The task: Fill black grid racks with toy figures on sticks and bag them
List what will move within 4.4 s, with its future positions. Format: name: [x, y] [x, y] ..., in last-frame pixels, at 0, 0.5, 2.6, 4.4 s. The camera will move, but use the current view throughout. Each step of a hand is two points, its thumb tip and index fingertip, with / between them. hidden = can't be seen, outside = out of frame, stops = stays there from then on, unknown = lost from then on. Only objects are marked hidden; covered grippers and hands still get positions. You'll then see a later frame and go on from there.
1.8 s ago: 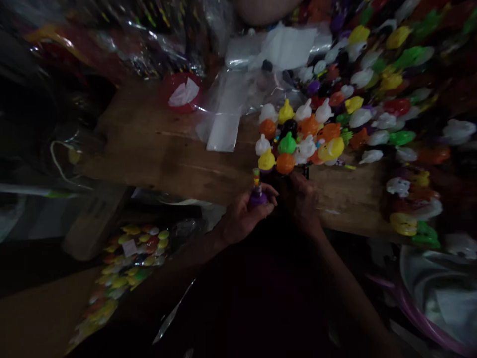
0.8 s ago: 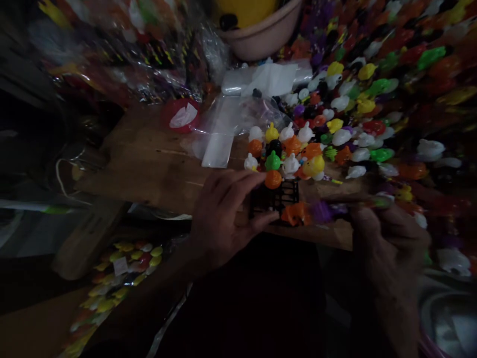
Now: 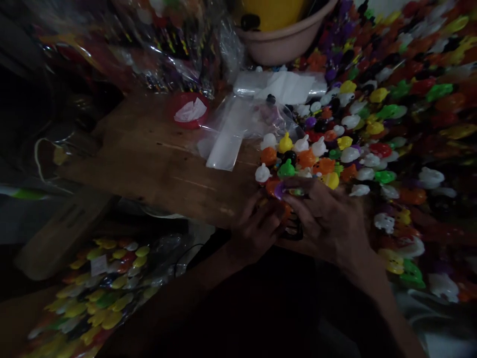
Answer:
orange and purple toy on a stick: [279, 190] [271, 185] hidden hidden
left hand: [285, 219]/[288, 209] [286, 217]/[285, 203] [281, 215]/[280, 201] unknown
right hand: [293, 196]/[284, 185] [276, 191]/[267, 181] [291, 185]/[277, 179] [354, 212]/[341, 207]

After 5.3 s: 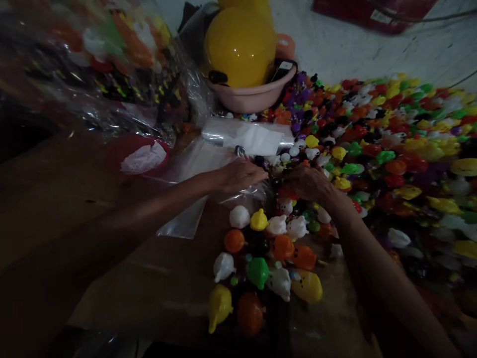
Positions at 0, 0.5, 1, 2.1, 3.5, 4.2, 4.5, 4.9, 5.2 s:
clear plastic bag: [181, 184] [172, 178] [143, 190] stops
white animal toy on a stick: hidden hidden hidden hidden [307, 288] [297, 275] [312, 294] [310, 319] [275, 308]

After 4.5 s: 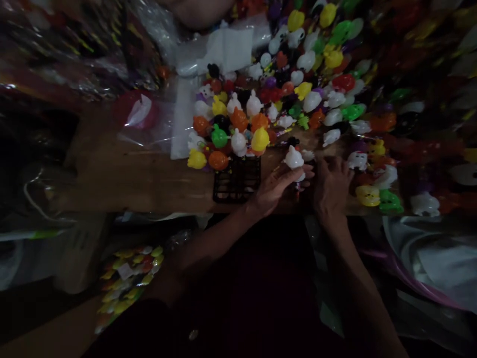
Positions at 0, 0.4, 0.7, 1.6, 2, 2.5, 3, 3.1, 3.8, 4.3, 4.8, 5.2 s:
white animal toy on a stick: [294, 161] [291, 173] [267, 180] [235, 160] [235, 159] [235, 159] [235, 159] [235, 159] [235, 159] [235, 159] hidden hidden
red and green toy on a stick: hidden hidden hidden hidden hidden hidden hidden hidden hidden [281, 169] [246, 160] [250, 155]
left hand: [301, 168]/[312, 171] [290, 180]/[305, 186] [249, 198]/[254, 189] [205, 144]/[214, 121] [219, 142]/[214, 103] [236, 142]/[238, 107] [237, 144]/[237, 105] [241, 147]/[243, 98] [278, 203]/[297, 197] [205, 159]/[207, 144] [190, 150]/[198, 139] [179, 149]/[187, 138]
right hand: [314, 170]/[313, 161] [280, 202]/[273, 193] [280, 197]/[270, 191] [234, 156]/[230, 154] [233, 161]/[234, 164] [228, 156]/[231, 160] [346, 180]/[335, 176] [434, 168]/[422, 169] [459, 135]/[456, 121] [271, 178]/[273, 178] [237, 167]/[240, 168] [241, 168]/[244, 170]

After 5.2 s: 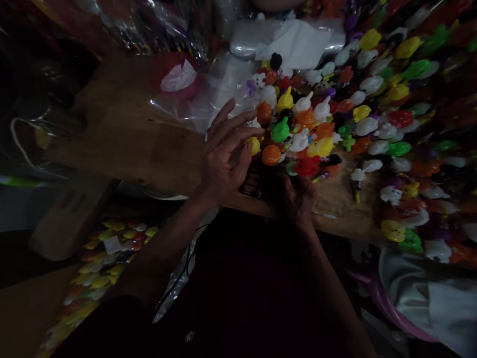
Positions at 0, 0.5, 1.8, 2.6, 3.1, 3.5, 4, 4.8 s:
orange and black toy on a stick: [330, 169] [330, 169] [330, 169] [346, 171] [358, 179] [337, 166] [319, 184] [282, 222]
red and green toy on a stick: [306, 166] [301, 174] [293, 166] stops
white and purple ghost toy on a stick: hidden hidden hidden hidden hidden hidden [394, 155] [328, 180]
left hand: [253, 144]/[264, 134] [250, 163]/[262, 151] [337, 214]/[360, 211] [341, 170]/[341, 163] [351, 177]/[366, 164] [349, 171]/[344, 167] unknown
right hand: [282, 174]/[281, 176] [281, 174]/[281, 181] [339, 196]/[330, 189] [425, 137]/[411, 137] [401, 122]/[382, 118] [377, 120]/[366, 119] [393, 184]/[372, 190] [309, 191]/[305, 187]

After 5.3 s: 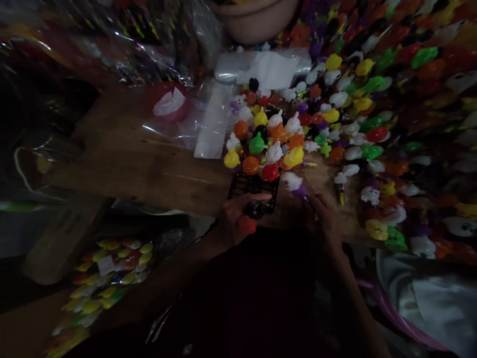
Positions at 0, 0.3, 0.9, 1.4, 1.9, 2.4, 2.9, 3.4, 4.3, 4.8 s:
orange and black toy on a stick: [251, 218] [256, 227] [275, 172] [274, 168] [315, 251] [320, 208] [275, 235] [262, 232] [265, 234] [287, 220]
white and purple ghost toy on a stick: [294, 184] [282, 178] [280, 175] [279, 172] [279, 172] [279, 172] hidden hidden hidden hidden
yellow and black toy on a stick: hidden hidden hidden hidden hidden [375, 99] [336, 169] [304, 181] [283, 174] [310, 163]
left hand: [265, 209]/[274, 199] [265, 206]/[276, 195] [282, 166]/[286, 155] [286, 164]/[291, 150] [331, 239]/[335, 218] [331, 215]/[326, 206] [283, 225]/[289, 211] [273, 237]/[275, 208] [272, 237]/[276, 209] [289, 225]/[294, 201]
right hand: [302, 200]/[294, 193] [291, 186]/[289, 182] [275, 170]/[270, 168] [319, 187]/[310, 185] [336, 159]/[326, 160] [345, 119]/[338, 121] [314, 180]/[311, 178] [282, 182]/[279, 186] [275, 184]/[271, 184] outside/[474, 138]

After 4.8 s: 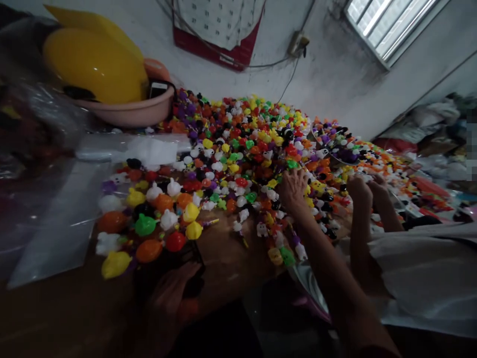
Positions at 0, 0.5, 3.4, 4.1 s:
orange and black toy on a stick: [190, 302] [191, 305] [126, 338] outside
yellow and green toy on a stick: hidden [272, 169] [151, 289] [53, 327]
left hand: [196, 305]/[200, 268] [192, 293]/[199, 263] [140, 300]/[164, 295] [92, 330]/[108, 319]
right hand: [285, 180]/[282, 178] [271, 171]/[269, 176] [262, 203]/[259, 209] unknown

